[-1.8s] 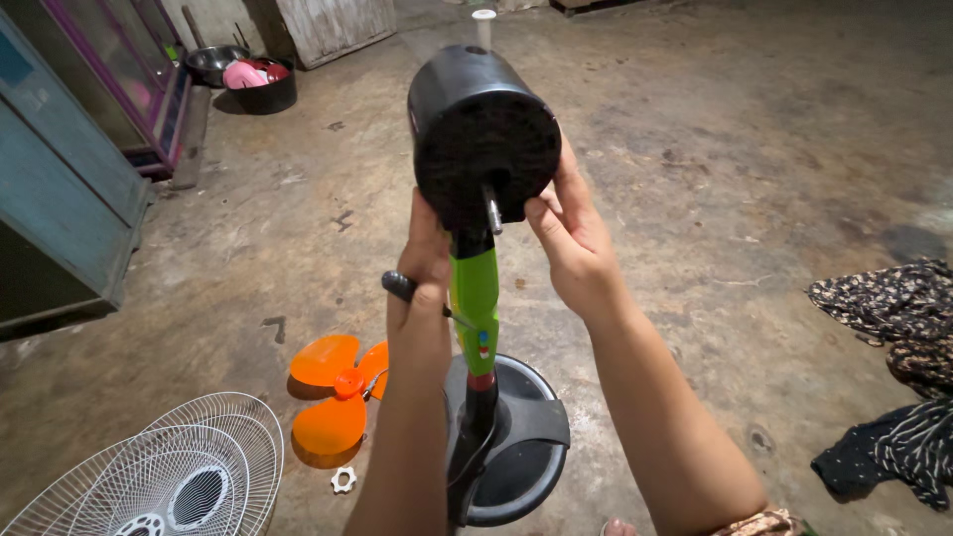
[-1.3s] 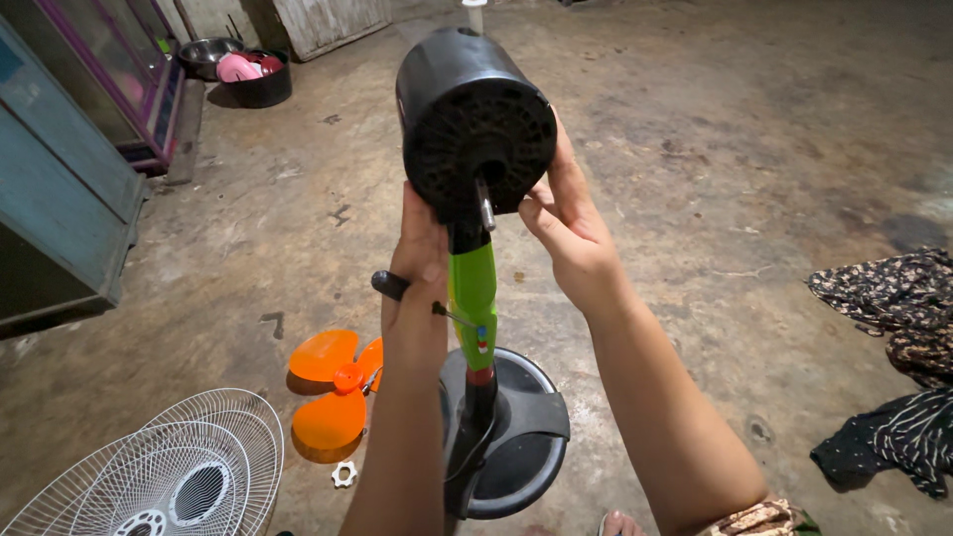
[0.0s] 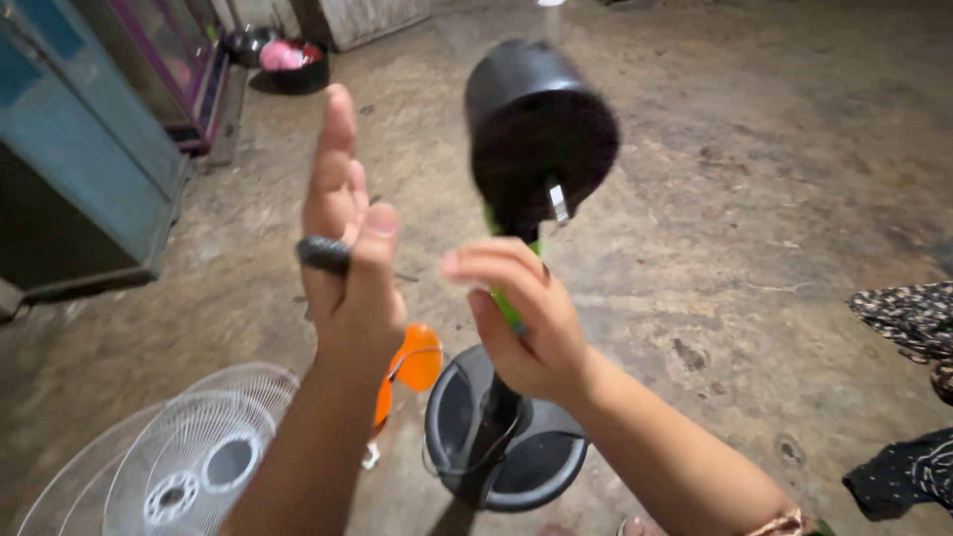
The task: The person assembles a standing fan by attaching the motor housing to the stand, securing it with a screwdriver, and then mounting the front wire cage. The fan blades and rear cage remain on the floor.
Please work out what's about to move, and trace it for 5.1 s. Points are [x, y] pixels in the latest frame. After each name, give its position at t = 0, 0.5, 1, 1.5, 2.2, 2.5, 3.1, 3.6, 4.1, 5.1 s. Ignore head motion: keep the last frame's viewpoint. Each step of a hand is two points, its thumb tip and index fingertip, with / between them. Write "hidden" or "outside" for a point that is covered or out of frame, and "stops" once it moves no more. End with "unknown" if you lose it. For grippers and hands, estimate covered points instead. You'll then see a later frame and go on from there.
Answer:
black-handled screwdriver: [334, 256] [325, 355] [370, 403] [410, 424] [480, 342] [548, 336] [644, 358] [671, 380] [670, 297] [556, 338]
round black blade cap: hidden hidden hidden [315, 524] [411, 363] [494, 363] [594, 361] [628, 357] [630, 307] [472, 347]
bunch of small screws: hidden hidden hidden hidden hidden hidden hidden [612, 374] [592, 353] hidden
left hand: [384, 220]/[338, 131] [351, 340]/[333, 285] [314, 531]/[314, 494] [309, 532]/[308, 519] [426, 383]/[430, 337] [505, 387]/[507, 322] [558, 326]/[599, 294] [583, 322]/[626, 290] [564, 304]/[602, 281] [473, 330]/[465, 378]
right hand: [481, 295]/[457, 270] [343, 380]/[326, 331] [373, 421]/[364, 414] [413, 438]/[410, 431] [460, 328]/[447, 348] [535, 326]/[513, 344] [608, 384]/[584, 336] [639, 393]/[613, 337] [633, 305]/[604, 284] [532, 353]/[533, 349]

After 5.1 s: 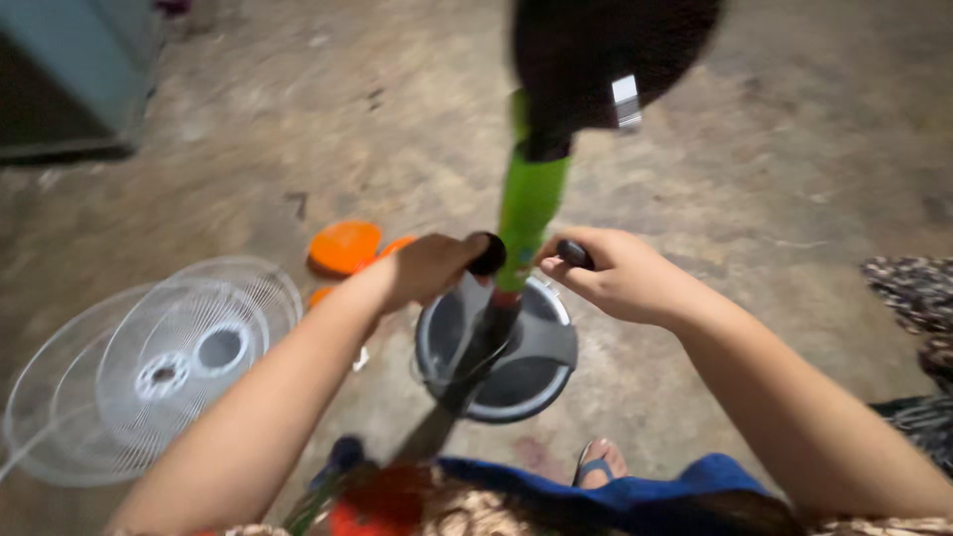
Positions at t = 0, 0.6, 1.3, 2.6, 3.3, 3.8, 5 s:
black-handled screwdriver: [575, 255] [434, 314] [418, 321] [732, 203] [785, 167] [840, 136] [899, 102]
standing fan with black motor and green pole: [548, 141] [548, 141] [548, 141] [548, 141] [607, 83] [636, 76] [661, 67]
round black blade cap: [485, 253] [316, 381] hidden [313, 405] stops
small brass screw: hidden hidden hidden [644, 185] [710, 108] [785, 33] outside
left hand: [485, 237]/[470, 285] [320, 369]/[331, 397] [312, 363]/[337, 375] [621, 186]/[600, 218] [611, 141]/[617, 164] [621, 127]/[637, 150] [641, 123]/[629, 153]
right hand: [547, 267]/[547, 264] [413, 324]/[413, 316] [401, 331]/[400, 325] [672, 203]/[670, 182] [712, 124]/[737, 101] [784, 42]/[816, 26] [809, 6]/outside

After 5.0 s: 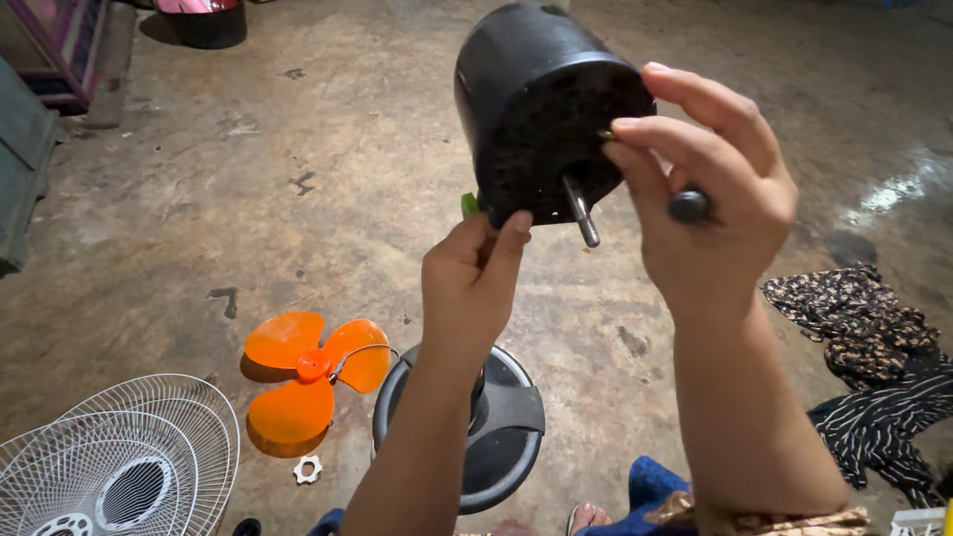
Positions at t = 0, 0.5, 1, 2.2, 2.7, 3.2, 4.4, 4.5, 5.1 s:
black-handled screwdriver: [688, 207] [627, 198] [716, 183] [697, 206] [684, 183] [668, 147] [679, 119] [678, 120] [690, 112]
standing fan with black motor and green pole: [529, 179] [530, 178] [530, 181] [523, 188] [524, 179] [526, 171] [543, 159] stops
small brass screw: [606, 136] [614, 123] [623, 110] [627, 154] [592, 134] [570, 106] [576, 94] [574, 96] [581, 101]
left hand: [523, 221]/[520, 243] [521, 219]/[492, 241] [552, 243]/[439, 99] [499, 254]/[457, 110] [531, 236]/[453, 100] [544, 225]/[454, 102] [577, 200]/[459, 97] stops
right hand: [616, 141]/[633, 123] [576, 128]/[588, 115] [629, 123]/[649, 103] [632, 170]/[646, 152] [599, 150]/[613, 129] [576, 120]/[590, 98] [583, 106]/[593, 100] [584, 111]/[594, 105] [589, 107]/[611, 101]

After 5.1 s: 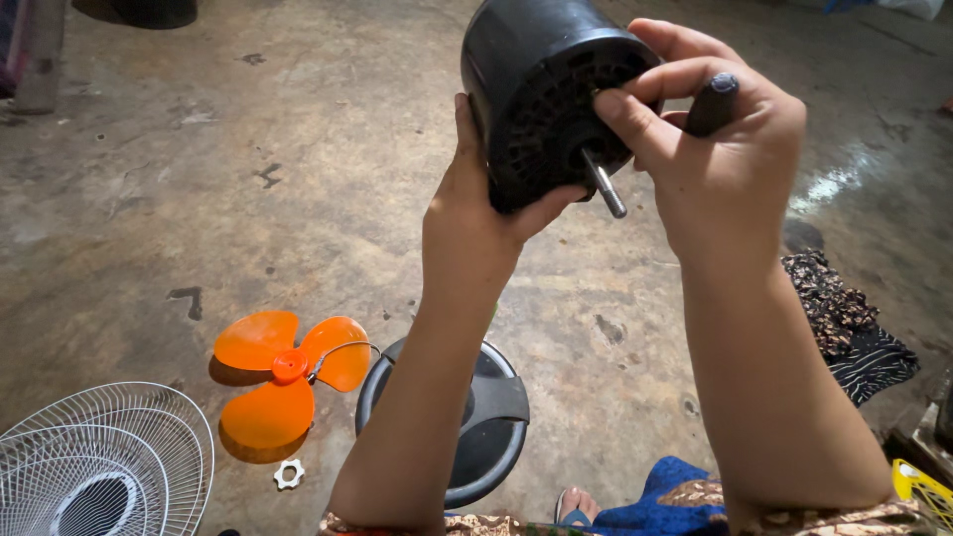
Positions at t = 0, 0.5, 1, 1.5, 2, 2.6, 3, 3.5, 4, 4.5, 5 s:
black-handled screwdriver: [712, 106] [708, 105] [694, 106] [694, 85] [707, 115] [782, 106] [682, 146] [738, 107] [743, 188] [683, 183] [654, 161]
left hand: [583, 194]/[456, 91] [555, 223]/[444, 83] [543, 209]/[459, 95] [540, 210]/[461, 94] [542, 203]/[470, 111] [544, 200]/[468, 108] [553, 205]/[460, 106] [559, 204]/[487, 100] [565, 225]/[483, 116] [561, 225]/[464, 111] [570, 217]/[503, 102]
right hand: [603, 99]/[627, 93] [606, 89]/[646, 76] [592, 94]/[625, 19] [596, 81]/[627, 32] [610, 95]/[633, 15] [701, 112]/[717, 59] [593, 116]/[641, 39] [682, 136]/[698, 70] [760, 227]/[817, 186] [684, 214]/[739, 189] [648, 205]/[689, 184]

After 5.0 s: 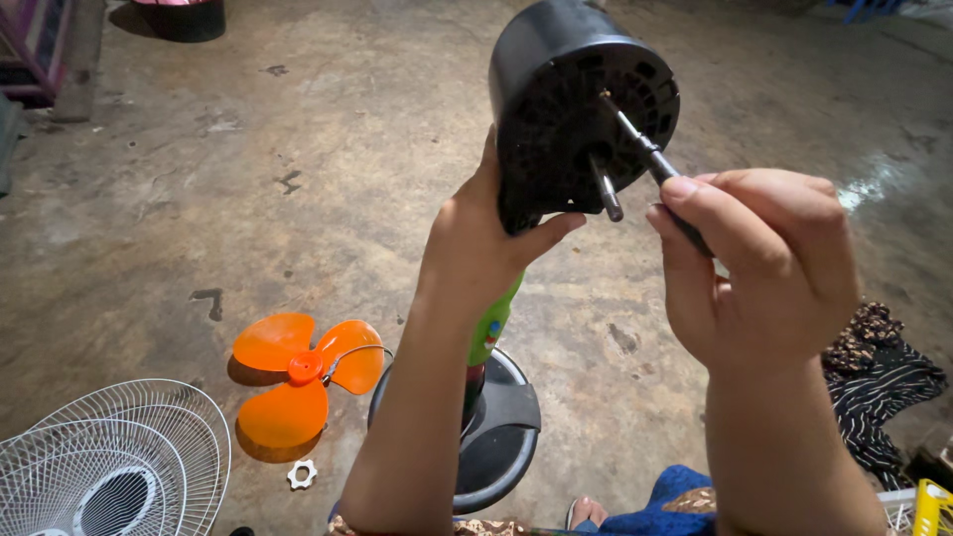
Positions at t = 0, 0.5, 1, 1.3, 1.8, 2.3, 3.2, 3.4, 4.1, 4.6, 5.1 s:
black-handled screwdriver: [660, 167] [703, 160] [659, 204] [658, 204] [619, 194] [568, 212] [679, 159] [712, 168] [748, 157] [726, 164] [773, 180]
standing fan with black motor and green pole: [551, 164] [589, 99] [589, 99] [589, 99] [589, 99] [589, 99] [515, 187] [522, 185] [521, 180] [549, 108] [549, 108]
left hand: [580, 222]/[518, 114] [524, 220]/[452, 131] [617, 181]/[633, 145] [641, 205]/[649, 153] [600, 177]/[604, 151] [589, 180]/[603, 136] [511, 253]/[499, 223] [524, 252]/[496, 226] [532, 254]/[492, 225] [699, 218]/[690, 178] [728, 184]/[765, 138]
right hand: [654, 208]/[692, 187] [667, 197]/[739, 134] [633, 248]/[670, 179] [627, 233]/[676, 172] [675, 220]/[657, 188] [674, 222]/[650, 212] [684, 219]/[723, 174] [740, 193]/[761, 165] [780, 174]/[799, 145] [768, 171]/[792, 206] [748, 192]/[800, 161]

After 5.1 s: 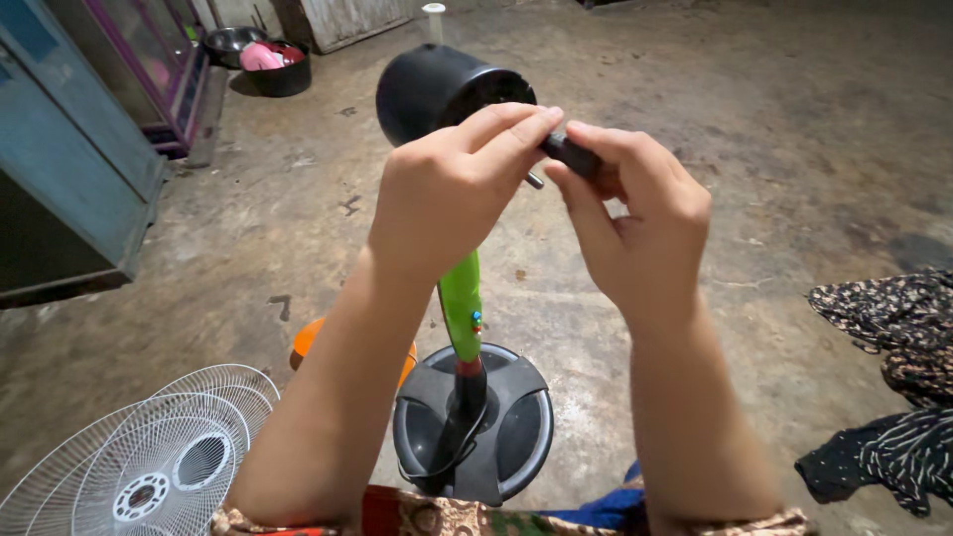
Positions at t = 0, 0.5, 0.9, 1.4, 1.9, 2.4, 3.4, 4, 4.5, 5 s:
black-handled screwdriver: [566, 150] [563, 156] [581, 152] [572, 144] [569, 124] [548, 128] [547, 135] [563, 141] [503, 269] [493, 295]
standing fan with black motor and green pole: [439, 112] [439, 112] [439, 112] [439, 112] [467, 170] [460, 173] [449, 174] [436, 164] stops
bunch of small screws: hidden hidden hidden hidden hidden hidden hidden hidden [449, 283] [475, 289]
left hand: [541, 157]/[545, 116] [542, 151]/[546, 118] [552, 143]/[564, 100] [524, 148]/[514, 98] [438, 166]/[430, 140] [437, 176]/[444, 164] [453, 197]/[454, 177] [385, 192]/[395, 171] [402, 248]/[416, 205] [427, 254]/[446, 206]
right hand: [549, 161]/[576, 132] [548, 167]/[585, 155] [576, 170]/[590, 132] [568, 159]/[584, 119] [577, 144]/[601, 127] [546, 141]/[571, 124] [540, 160]/[581, 152] [567, 160]/[578, 159] [500, 288]/[490, 265] [493, 316]/[486, 297]

